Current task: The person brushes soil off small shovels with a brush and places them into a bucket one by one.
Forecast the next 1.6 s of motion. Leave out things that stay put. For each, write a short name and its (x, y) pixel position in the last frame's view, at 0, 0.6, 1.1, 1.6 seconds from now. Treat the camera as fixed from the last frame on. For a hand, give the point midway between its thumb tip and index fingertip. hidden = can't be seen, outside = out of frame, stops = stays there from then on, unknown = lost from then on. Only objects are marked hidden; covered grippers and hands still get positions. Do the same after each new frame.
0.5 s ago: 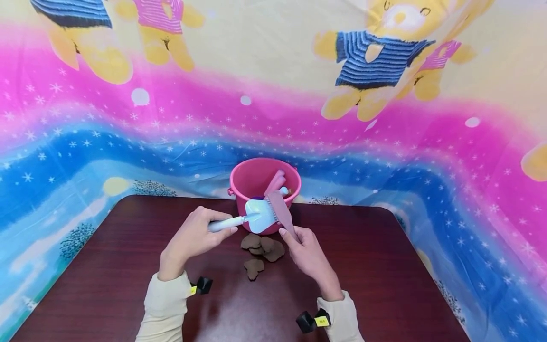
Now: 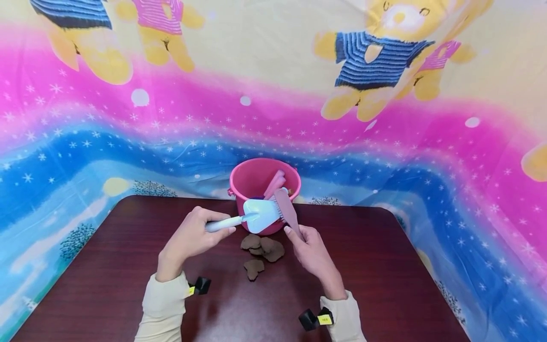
light blue small shovel: (244, 219) (244, 209) (242, 192) (243, 188)
mauve pink brush: (289, 213) (294, 218) (298, 231) (308, 244)
left hand: (237, 228) (235, 222) (236, 203) (238, 193)
right hand: (291, 238) (299, 240) (306, 252) (315, 260)

